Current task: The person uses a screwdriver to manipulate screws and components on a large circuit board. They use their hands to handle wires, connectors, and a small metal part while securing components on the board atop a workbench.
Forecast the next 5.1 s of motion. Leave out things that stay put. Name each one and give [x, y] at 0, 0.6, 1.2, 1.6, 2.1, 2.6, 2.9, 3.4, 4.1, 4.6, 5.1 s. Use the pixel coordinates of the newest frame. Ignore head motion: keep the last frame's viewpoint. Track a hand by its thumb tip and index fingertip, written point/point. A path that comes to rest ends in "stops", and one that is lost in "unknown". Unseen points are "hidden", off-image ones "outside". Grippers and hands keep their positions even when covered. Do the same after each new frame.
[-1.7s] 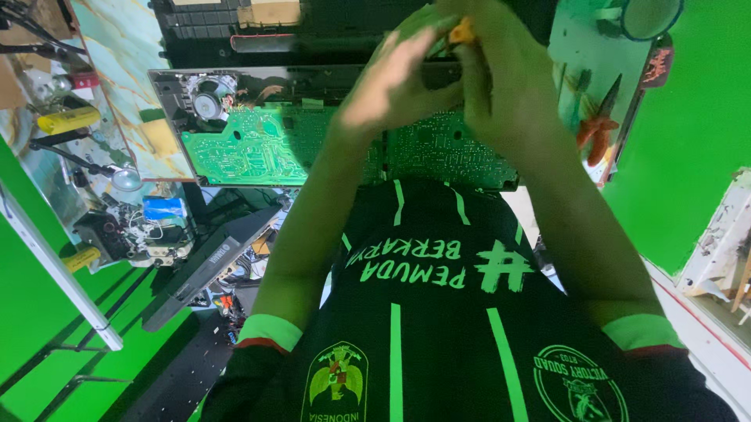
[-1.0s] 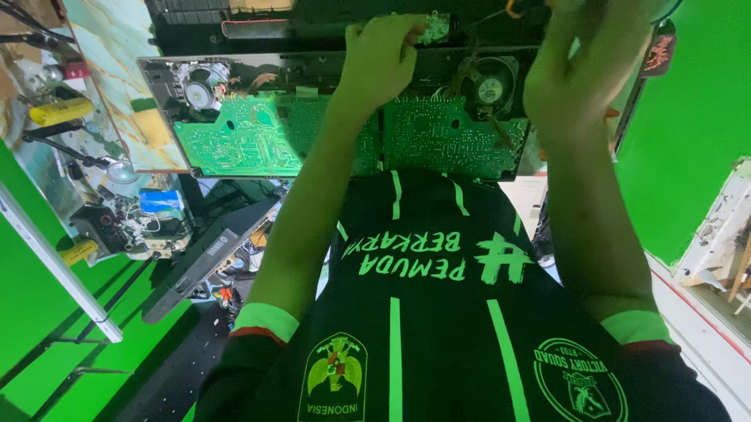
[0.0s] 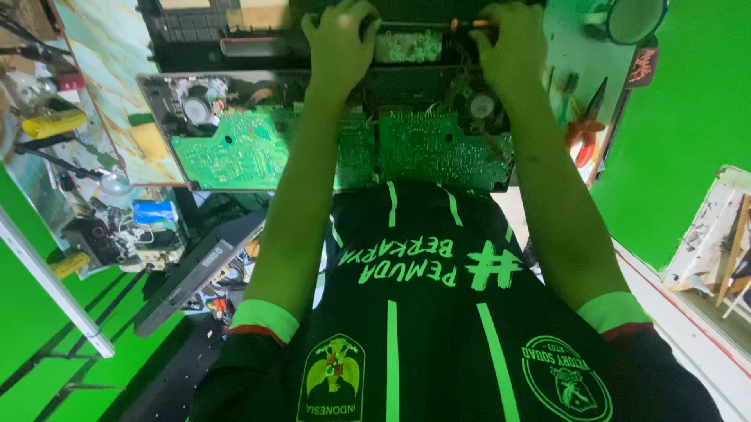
orange-handled screwdriver: [451, 25] [457, 23] [457, 23] [457, 23] [447, 25] [447, 35] [440, 86] [373, 170] [408, 211] [502, 179] [506, 167]
left hand: [379, 14]/[377, 4] [393, 29]/[385, 13] [394, 26]/[386, 12] [392, 26]/[389, 8] [397, 15]/outside [382, 33]/[375, 46] [371, 86]/[364, 89] [347, 171]/[362, 175] [433, 228]/[428, 223] [526, 192]/[513, 196] [546, 163]/[535, 168]
right hand: [475, 32]/[486, 9] [418, 55]/[446, 45] [417, 58]/[441, 42] [411, 44]/[425, 36] [462, 16]/[470, 8] [469, 31]/[477, 21] [455, 82]/[461, 73] [388, 181]/[394, 170] [459, 244]/[469, 247] [560, 206]/[574, 207] [543, 164]/[547, 157]

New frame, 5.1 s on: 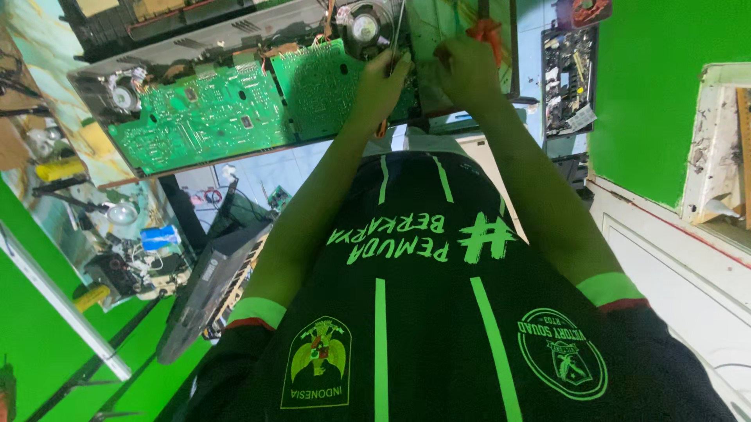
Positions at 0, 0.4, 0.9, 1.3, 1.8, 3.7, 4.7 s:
orange-handled screwdriver: [391, 66] [390, 64] [390, 75] [391, 110] [390, 133] [437, 93] hidden
left hand: [419, 43]/[417, 58] [420, 37]/[420, 52] [414, 45]/[421, 56] [385, 73]/[389, 60] [378, 97]/[383, 83] unknown

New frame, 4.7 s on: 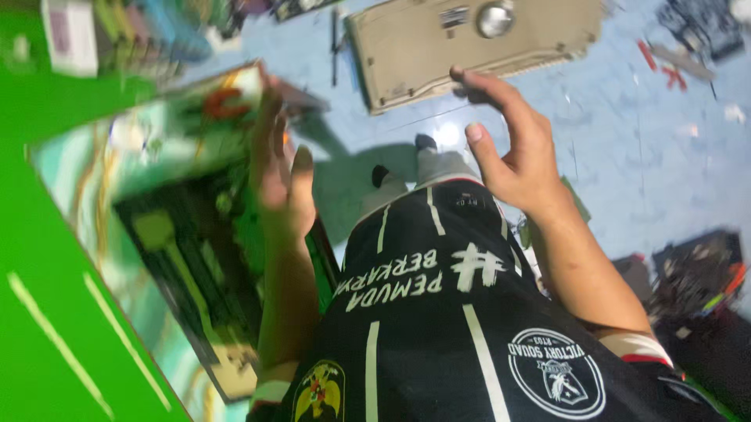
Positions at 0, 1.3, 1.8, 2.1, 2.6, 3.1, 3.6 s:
round steel bowl: [495, 19] [495, 19] [495, 19] [495, 19] [490, 19] [504, 43] outside
left hand: [308, 150]/[278, 106] outside outside outside outside outside outside
right hand: [471, 122]/[471, 74] outside outside outside outside outside outside

